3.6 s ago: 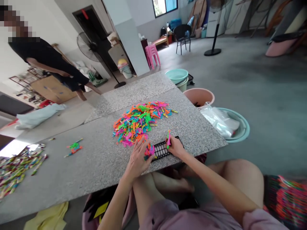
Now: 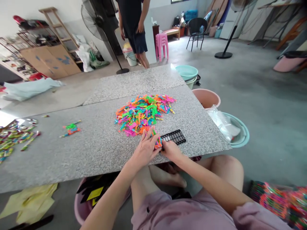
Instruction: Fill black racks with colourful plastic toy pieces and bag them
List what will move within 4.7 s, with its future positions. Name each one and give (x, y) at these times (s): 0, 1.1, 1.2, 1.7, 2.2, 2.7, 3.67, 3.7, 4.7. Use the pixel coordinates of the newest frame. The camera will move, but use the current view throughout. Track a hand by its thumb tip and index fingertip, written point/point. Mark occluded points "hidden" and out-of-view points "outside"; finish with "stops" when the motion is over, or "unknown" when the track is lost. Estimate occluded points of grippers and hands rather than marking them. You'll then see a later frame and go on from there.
black plastic rack: (167, 139) (167, 139) (167, 139) (167, 139) (167, 139) (164, 139) (161, 142) stops
bunch of pink and blue toy pieces: hidden (173, 115) (174, 118) (159, 132) (154, 136) (154, 136) hidden hidden hidden
bunch of green toy pieces: hidden hidden hidden hidden (159, 114) (172, 115) (180, 132) (178, 133) (158, 143)
left hand: (159, 148)/(161, 136) (157, 149)/(158, 142) (156, 149)/(158, 142) (157, 149)/(158, 142) (157, 150)/(157, 144) (163, 138)/(159, 124) (159, 144)/(160, 138) (158, 144)/(159, 138) (160, 147)/(161, 137)
right hand: (162, 150)/(161, 146) (176, 120)/(175, 118) (175, 126)/(175, 123) (155, 137)/(155, 138) (158, 124)/(153, 120) (172, 121)/(172, 123) (173, 140)/(176, 138) (171, 142)/(173, 139) (164, 145)/(161, 141)

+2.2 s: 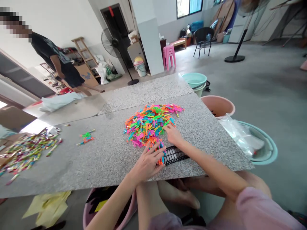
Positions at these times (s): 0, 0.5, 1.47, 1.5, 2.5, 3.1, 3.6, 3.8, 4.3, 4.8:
bunch of green toy pieces: (166, 125) (179, 128) (189, 147) (187, 148) (165, 157) (164, 155) (164, 155) (164, 155) hidden hidden
bunch of orange and blue toy pieces: hidden (188, 142) (192, 142) (192, 142) (192, 142) (187, 131) (165, 144) (163, 145) hidden hidden
bunch of green and turquoise toy pieces: hidden hidden hidden hidden hidden hidden hidden hidden (165, 122) (172, 134)
left hand: (164, 164)/(165, 158) (170, 152)/(165, 137) (166, 159)/(167, 151) (165, 158)/(167, 151) (168, 161)/(168, 150) (165, 161)/(166, 153) (165, 159)/(166, 152) (165, 159)/(167, 152) (165, 162)/(165, 155) (165, 163)/(166, 155)
right hand: (166, 134)/(160, 130) (180, 132)/(181, 135) (182, 153)/(184, 151) (179, 155)/(182, 152) (173, 158)/(169, 152) (184, 139)/(181, 135) (165, 150)/(162, 145) (161, 149)/(159, 147) (167, 130)/(164, 128) (181, 139)/(180, 137)

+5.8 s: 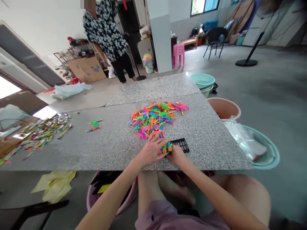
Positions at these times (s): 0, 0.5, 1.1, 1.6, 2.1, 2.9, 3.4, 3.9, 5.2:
bunch of pink and orange toy pieces: hidden hidden (187, 113) (174, 136) (170, 136) (162, 138) hidden hidden hidden
bunch of blue and magenta toy pieces: hidden hidden hidden hidden hidden hidden (190, 129) (180, 143) hidden
left hand: (167, 153)/(172, 142) (169, 156)/(171, 146) (164, 152)/(168, 147) (167, 152)/(168, 147) (167, 151)/(168, 147) (166, 154)/(168, 147) (167, 153)/(169, 147) (167, 152)/(170, 147) (168, 151)/(170, 144)
right hand: (168, 153)/(168, 153) (174, 134)/(174, 131) (187, 122)/(187, 122) (170, 142)/(168, 141) (167, 142)/(166, 141) (174, 125)/(171, 124) (193, 126)/(194, 123) (176, 151)/(176, 150) (176, 118)/(174, 116)

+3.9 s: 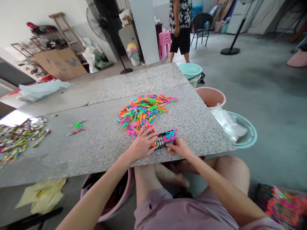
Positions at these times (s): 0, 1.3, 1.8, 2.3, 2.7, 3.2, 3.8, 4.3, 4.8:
bunch of green and orange toy pieces: hidden (159, 108) (170, 122) (173, 121) (158, 131) (155, 135) hidden hidden hidden
bunch of magenta and green toy pieces: hidden hidden hidden hidden hidden hidden (168, 112) (178, 116) (170, 134)
right hand: (167, 144)/(167, 143) (165, 111)/(163, 109) (171, 118)/(170, 119) (168, 131)/(169, 129) (156, 136)/(154, 133) (165, 119)/(162, 115) (175, 110)/(172, 109) (174, 121)/(174, 121) (165, 143)/(166, 143)

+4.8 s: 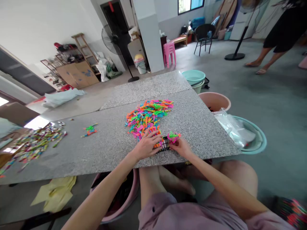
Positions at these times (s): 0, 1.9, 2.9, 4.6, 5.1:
bunch of green and blue toy pieces: hidden (178, 120) (162, 136) hidden hidden
right hand: (169, 145)/(170, 146) (184, 121)/(182, 121) (160, 138)/(158, 137) unknown

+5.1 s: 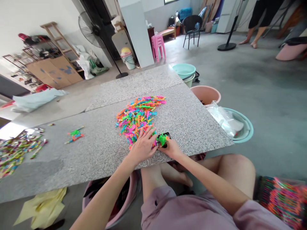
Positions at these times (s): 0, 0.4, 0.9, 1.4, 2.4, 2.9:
bunch of bright green toy pieces: (163, 139) (158, 142) hidden hidden (152, 139) (152, 139)
right hand: (160, 148)/(162, 147) (159, 148)/(158, 144) (188, 129)/(189, 121) (188, 126)/(191, 122) (164, 115)/(162, 116) (158, 113)/(156, 114)

